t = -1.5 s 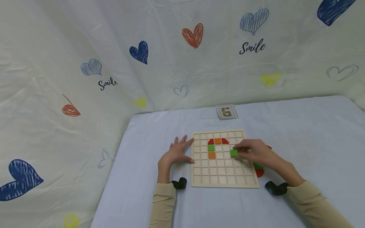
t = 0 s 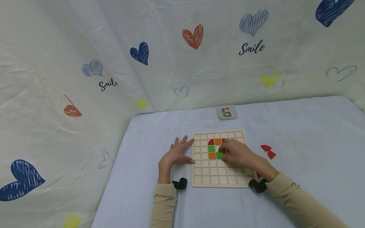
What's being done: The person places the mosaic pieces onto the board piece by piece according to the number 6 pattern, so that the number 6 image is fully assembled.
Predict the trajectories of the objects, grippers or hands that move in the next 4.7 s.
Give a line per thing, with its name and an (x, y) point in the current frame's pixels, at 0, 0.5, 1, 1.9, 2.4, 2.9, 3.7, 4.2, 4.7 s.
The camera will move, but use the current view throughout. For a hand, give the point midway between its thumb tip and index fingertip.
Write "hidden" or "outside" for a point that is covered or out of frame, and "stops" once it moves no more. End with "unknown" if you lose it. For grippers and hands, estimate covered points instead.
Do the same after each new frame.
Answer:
red quarter-circle tile: (266, 148) (266, 148) (265, 147) (265, 146) (265, 147) (262, 148) (248, 146) (240, 145) (233, 150)
right hand: (226, 157) (230, 156) (244, 156) (268, 148) (271, 149) (268, 148) (253, 147) (245, 146) (237, 149)

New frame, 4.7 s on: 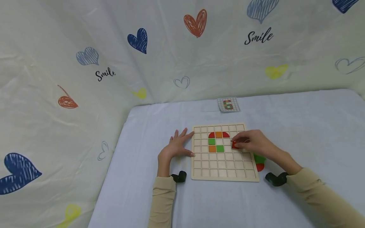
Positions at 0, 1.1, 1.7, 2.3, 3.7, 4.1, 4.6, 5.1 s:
red quarter-circle tile: (235, 145) (226, 149) stops
green square tile: (260, 159) (260, 159) (260, 159) (260, 159) (260, 159) (261, 156) (260, 152) (257, 150)
right hand: (239, 145) (230, 149) (232, 149) (250, 147) (263, 158) (264, 158) (264, 155) (261, 152)

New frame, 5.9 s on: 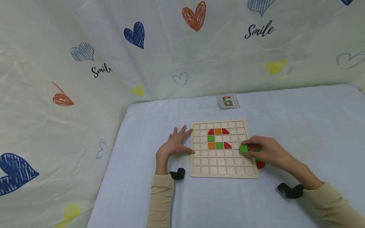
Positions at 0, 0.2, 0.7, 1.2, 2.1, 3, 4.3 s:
green square tile: (244, 149) (239, 150) (232, 152) (228, 152) stops
right hand: (247, 151) (244, 152) (237, 154) (233, 154) (239, 153) (268, 149) (274, 146)

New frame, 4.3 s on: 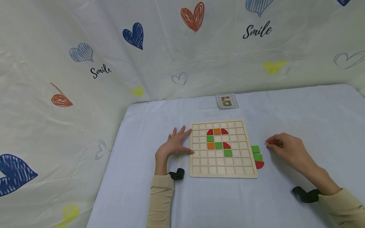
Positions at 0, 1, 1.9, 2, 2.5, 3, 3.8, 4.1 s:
red quarter-circle tile: (269, 143) (252, 151) (235, 158) (232, 160) (228, 161) stops
right hand: (273, 146) (258, 151) (239, 158) (237, 159) (232, 161) (231, 162) (232, 160) (237, 158)

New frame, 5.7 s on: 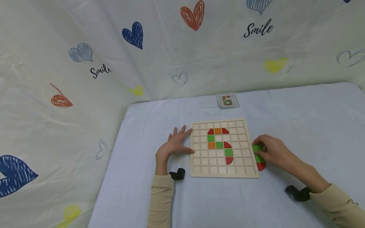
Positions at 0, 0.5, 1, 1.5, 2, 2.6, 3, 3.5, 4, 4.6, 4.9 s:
green square tile: (256, 148) (256, 148) (246, 149) (236, 153) (230, 155) (222, 160) stops
right hand: (259, 150) (260, 149) (253, 150) (243, 154) (237, 158) (228, 162) (227, 163) (232, 162) (245, 161) (256, 160) (259, 162)

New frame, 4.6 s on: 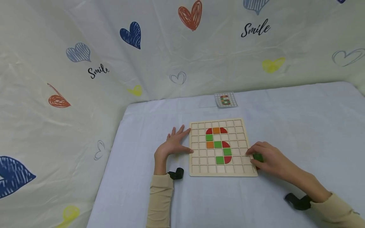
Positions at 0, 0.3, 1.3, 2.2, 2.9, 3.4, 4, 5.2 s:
red quarter-circle tile: hidden hidden (262, 166) (265, 167) (261, 168) (251, 162) (237, 159) (212, 159)
right hand: (254, 159) (257, 160) (265, 170) (266, 172) (264, 171) (254, 166) (238, 161) (214, 160)

